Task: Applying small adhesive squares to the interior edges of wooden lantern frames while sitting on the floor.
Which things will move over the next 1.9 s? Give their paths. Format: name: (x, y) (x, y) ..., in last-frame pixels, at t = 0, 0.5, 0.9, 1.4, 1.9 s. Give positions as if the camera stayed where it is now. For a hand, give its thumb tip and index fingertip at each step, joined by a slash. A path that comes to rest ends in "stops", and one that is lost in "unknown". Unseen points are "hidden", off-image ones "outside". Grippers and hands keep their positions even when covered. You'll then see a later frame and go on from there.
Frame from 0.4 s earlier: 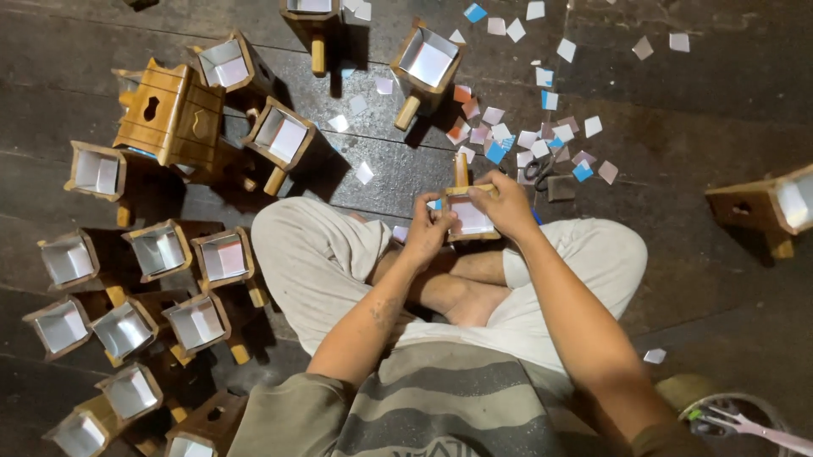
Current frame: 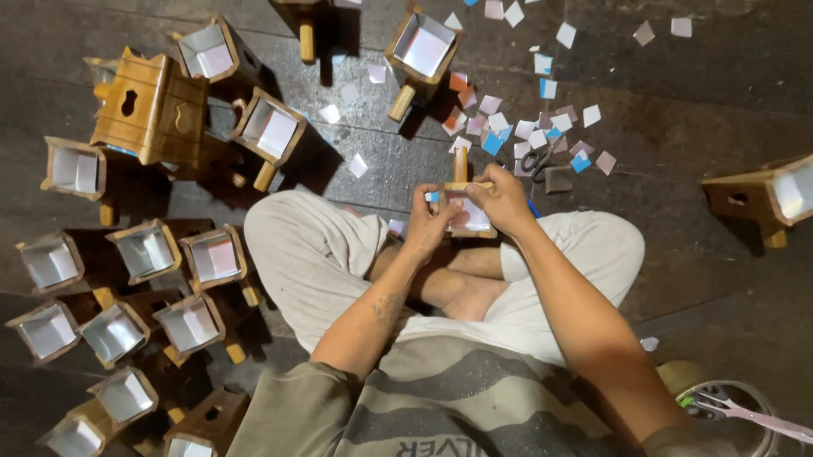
wooden lantern frame with handle: (467, 207) (467, 205) (466, 213) (469, 221) (487, 248)
left hand: (457, 201)/(436, 189) (460, 185)/(442, 184) (458, 203)/(449, 177) (442, 236)/(454, 185) (462, 235)/(499, 201)
right hand: (468, 187)/(475, 180) (467, 188)/(476, 184) (478, 193)/(483, 191) (481, 212)/(488, 219) (536, 235)/(520, 199)

